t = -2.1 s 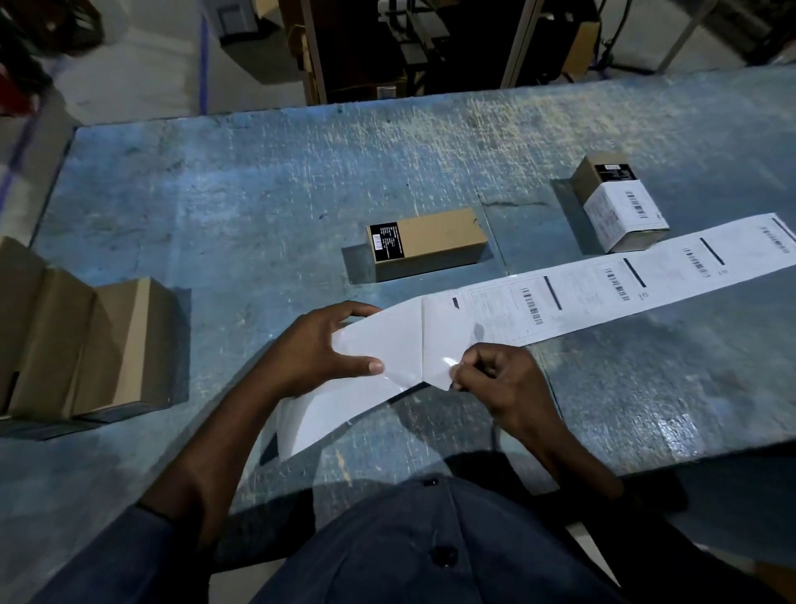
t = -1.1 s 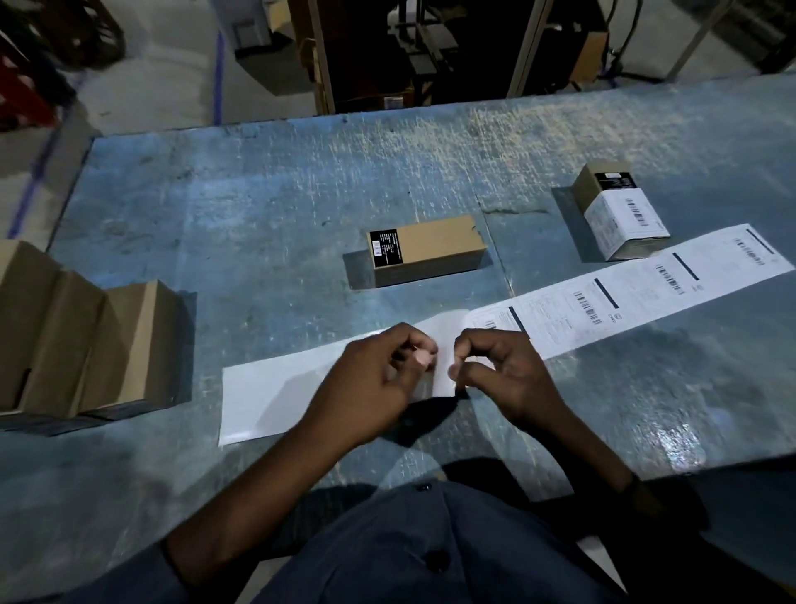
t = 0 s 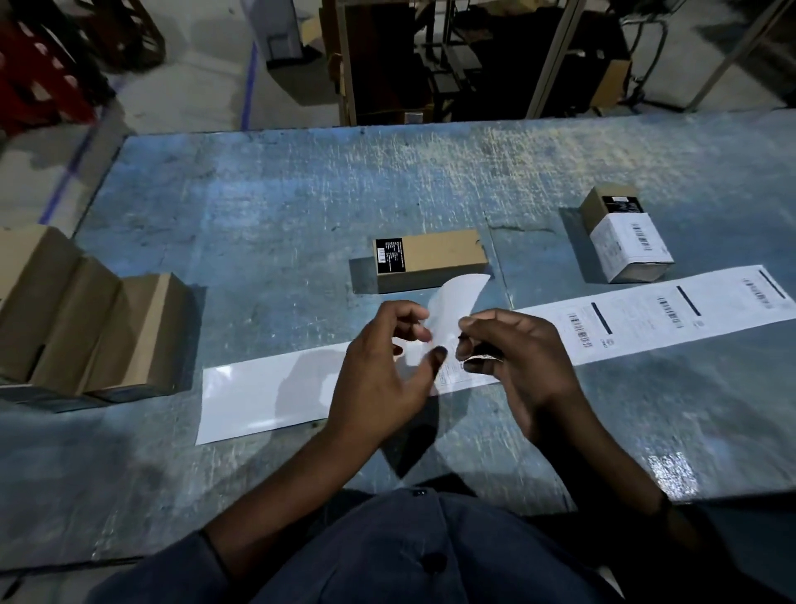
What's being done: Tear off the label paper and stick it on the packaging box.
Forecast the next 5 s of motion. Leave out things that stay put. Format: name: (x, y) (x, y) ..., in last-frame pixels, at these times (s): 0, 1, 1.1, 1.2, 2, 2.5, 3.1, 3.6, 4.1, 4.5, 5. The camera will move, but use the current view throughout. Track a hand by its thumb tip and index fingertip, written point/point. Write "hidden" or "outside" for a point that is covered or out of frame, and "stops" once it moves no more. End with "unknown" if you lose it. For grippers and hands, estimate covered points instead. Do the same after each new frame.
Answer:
white barcode shipping label: (448, 324) (483, 347) (510, 359) (511, 353) (471, 305) (459, 264) (441, 254) (442, 257) (441, 256) (441, 257) (429, 248)
small brown box with black sticker: (429, 258) (429, 258) (429, 258) (429, 258) (429, 258) (429, 258) (400, 257) stops
left hand: (444, 352)/(423, 316) (396, 286)/(381, 271) (459, 304)/(441, 266) (503, 340)/(486, 309) (431, 310)/(432, 307) (396, 251)/(389, 247) (393, 243)/(386, 233) (398, 246)/(387, 233) (407, 247)/(387, 235) stops
right hand: (462, 320)/(462, 332) (519, 325)/(526, 329) (519, 334)/(526, 334) (512, 334)/(515, 332) (502, 294)/(496, 300) (479, 249)/(484, 258) (459, 241)/(459, 243) (462, 244)/(461, 248) (456, 246)/(464, 252) (452, 245)/(465, 250) (407, 272)/(412, 240)

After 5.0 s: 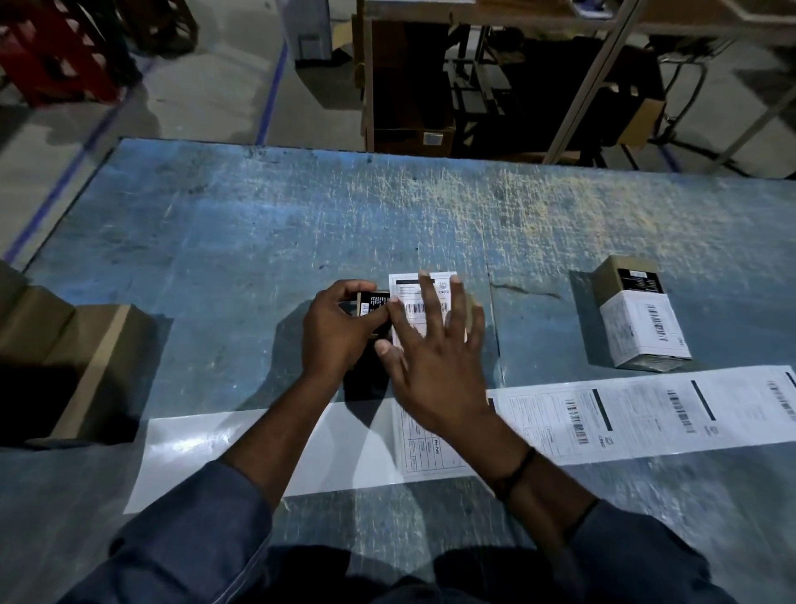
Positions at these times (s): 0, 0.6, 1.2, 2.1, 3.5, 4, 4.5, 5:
white barcode shipping label: (417, 311) (426, 323) (422, 326) (425, 332) (427, 292) stops
small brown box with black sticker: (386, 314) (385, 315) (411, 323) (409, 325) (422, 307) stops
left hand: (394, 303)/(374, 288) (396, 311)/(381, 280) (399, 304)/(409, 283) (379, 349)/(409, 300) (409, 316)/(411, 292) (423, 302)/(416, 291) (394, 295)/(402, 262) (387, 308)/(399, 297)
right hand: (388, 339)/(399, 299) (465, 328)/(471, 298) (437, 300)/(418, 289) (448, 361)/(437, 296) (440, 295)/(436, 292) (443, 300)/(435, 287) (461, 301)/(454, 271) (466, 313)/(464, 295)

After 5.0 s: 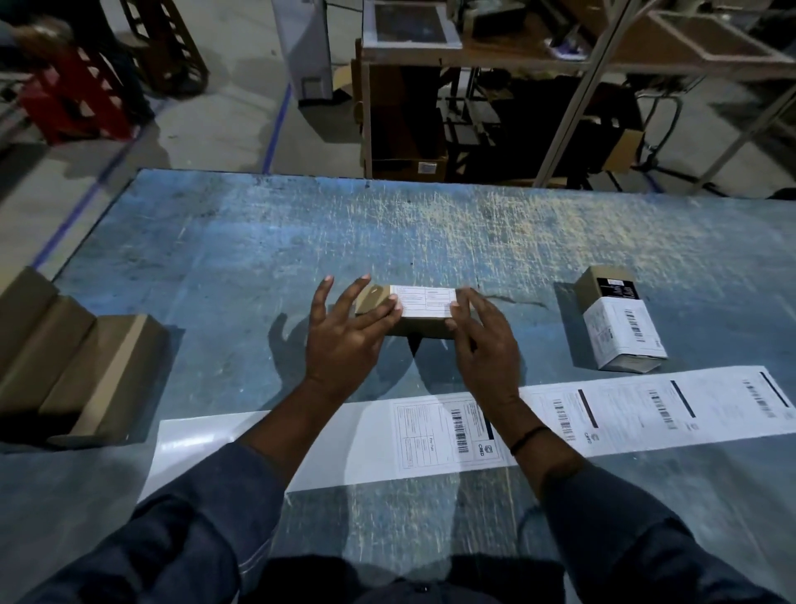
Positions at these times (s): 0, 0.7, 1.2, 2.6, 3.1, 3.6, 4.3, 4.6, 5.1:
white barcode shipping label: (423, 301) (419, 348) (416, 344) (580, 307) (595, 313) stops
small brown box with black sticker: (413, 313) (415, 352) (406, 348) (578, 302) (591, 316) stops
small brown box with black sticker: (20, 318) (20, 318) (20, 318) (20, 318) (20, 318) (20, 318) (24, 324) (178, 291) (403, 312)
left hand: (383, 314)/(394, 305) (397, 376)/(397, 319) (376, 360)/(382, 343) (537, 333)/(558, 313) (495, 330)/(512, 310) (128, 414)/(138, 382) outside (109, 361)/(19, 302) (362, 343)/(344, 283)
right hand: (456, 318)/(454, 302) (447, 381)/(447, 322) (438, 376)/(446, 314) (582, 349)/(597, 325) (519, 346)/(532, 316) (215, 381)/(219, 346) outside (177, 309)/(181, 253) (416, 335)/(437, 305)

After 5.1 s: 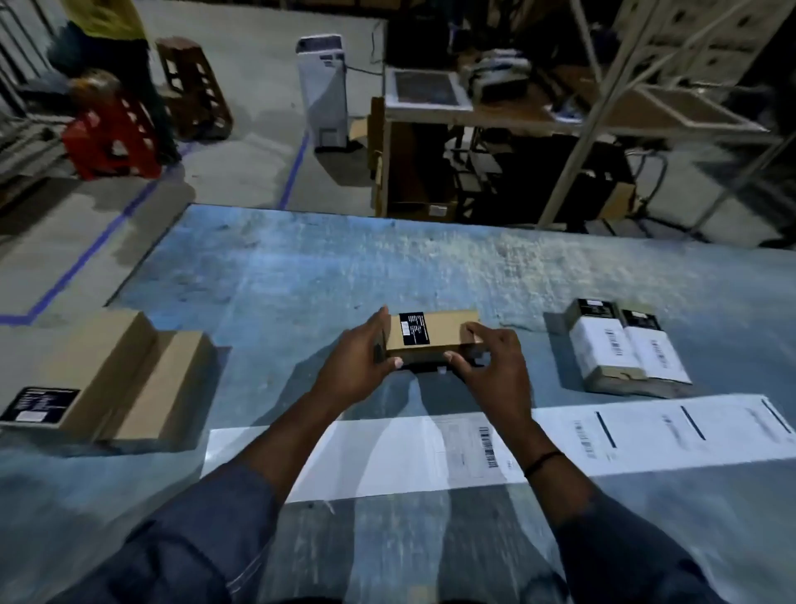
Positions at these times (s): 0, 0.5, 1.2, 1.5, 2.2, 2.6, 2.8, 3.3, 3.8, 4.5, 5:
long white label backing strip: (504, 448) (504, 448) (543, 479) (530, 470) (503, 464) (481, 445) (482, 430) (492, 425) (439, 427) (509, 450) (509, 450)
white barcode shipping label: (475, 450) (475, 450) (450, 461) (442, 475) (432, 477) (441, 471) (452, 446) (453, 442) (484, 450) (528, 443) (448, 416)
left hand: (398, 362)/(382, 307) (412, 436)/(395, 387) (405, 450)/(406, 438) (389, 439)/(419, 438) (385, 445)/(421, 447) (377, 432)/(412, 433) (358, 420)/(395, 412) (414, 417)/(409, 377) (382, 429)/(382, 386) (487, 497)/(462, 428) (442, 414)/(441, 410)
right hand: (448, 356)/(466, 329) (462, 411)/(475, 373) (441, 459)/(450, 430) (427, 451)/(447, 444) (422, 450)/(433, 457) (449, 451)/(447, 458) (474, 448)/(473, 457) (481, 447)/(477, 456) (528, 440)/(533, 449) (553, 426)/(562, 446) (534, 401)/(489, 400)

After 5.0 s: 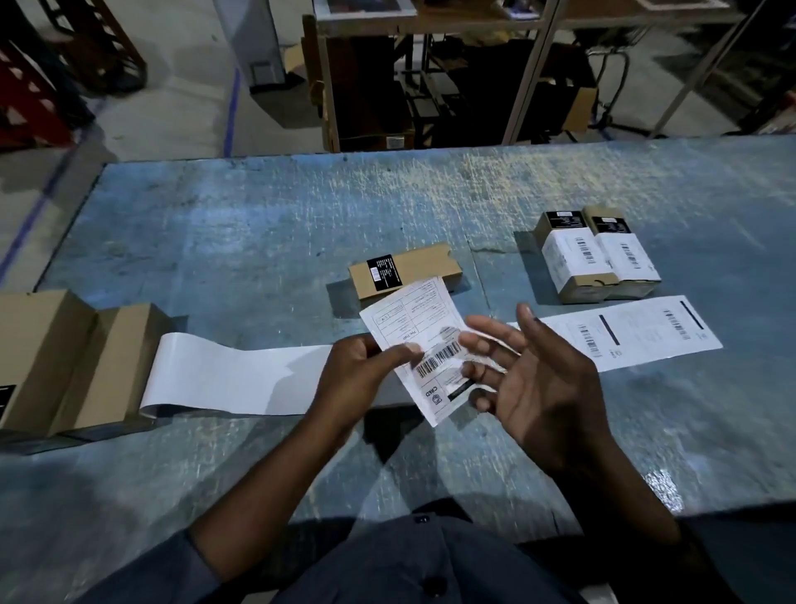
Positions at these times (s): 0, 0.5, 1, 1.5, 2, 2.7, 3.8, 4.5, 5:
white barcode shipping label: (425, 349) (408, 313) (446, 336) (430, 339) (447, 326) (427, 267) (429, 267) (427, 269) (427, 283)
small brown box with black sticker: (404, 270) (404, 270) (404, 270) (404, 270) (404, 270) (388, 278) stops
left hand: (419, 347)/(417, 344) (397, 328)/(397, 317) (376, 321)/(367, 305) (399, 330)/(403, 339) (389, 311)/(393, 321) (380, 263)/(368, 256) (392, 262)/(374, 258) (391, 266)/(376, 260) (363, 260)/(366, 249)
right hand: (509, 317)/(464, 325) (452, 354)/(456, 359) (479, 341)/(474, 328) (483, 320)/(478, 310) (473, 306)/(477, 319) (445, 258)/(443, 259) (442, 257)/(449, 266) (435, 253)/(473, 246) (442, 272)/(467, 260)

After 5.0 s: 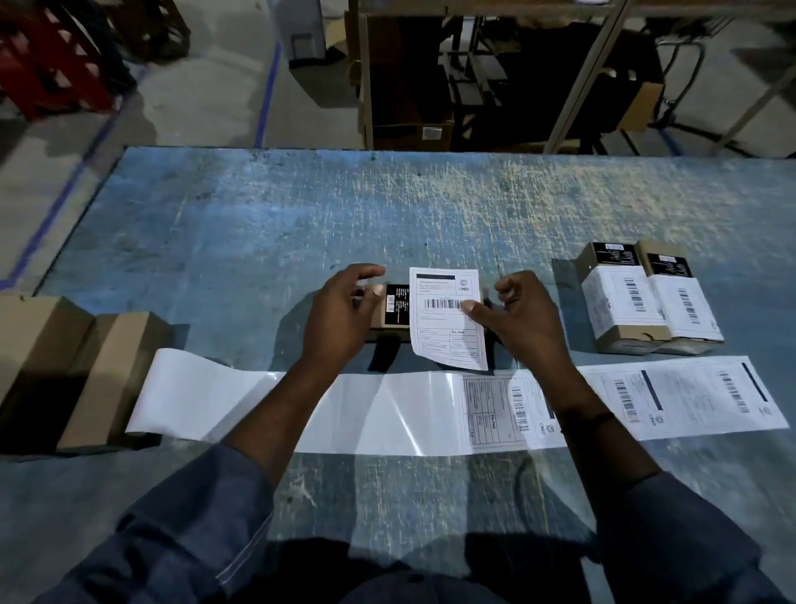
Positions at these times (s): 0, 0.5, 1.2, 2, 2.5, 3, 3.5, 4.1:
white barcode shipping label: (446, 318) (445, 323) (447, 324) (444, 288) (440, 291) stops
small brown box with black sticker: (404, 310) (420, 319) (419, 313) (427, 308) stops
left hand: (377, 286)/(382, 273) (419, 308)/(430, 278) (395, 335)/(385, 270) (412, 310)/(428, 276) (402, 303)/(416, 286) (435, 302)/(414, 289) (408, 303)/(417, 274) (401, 301)/(396, 289)
right hand: (465, 306)/(495, 294) (459, 303)/(443, 280) (514, 318)/(499, 267) (456, 311)/(442, 279) (456, 315)/(439, 282) (437, 293)/(438, 278) (467, 303)/(450, 278) (474, 310)/(477, 279)

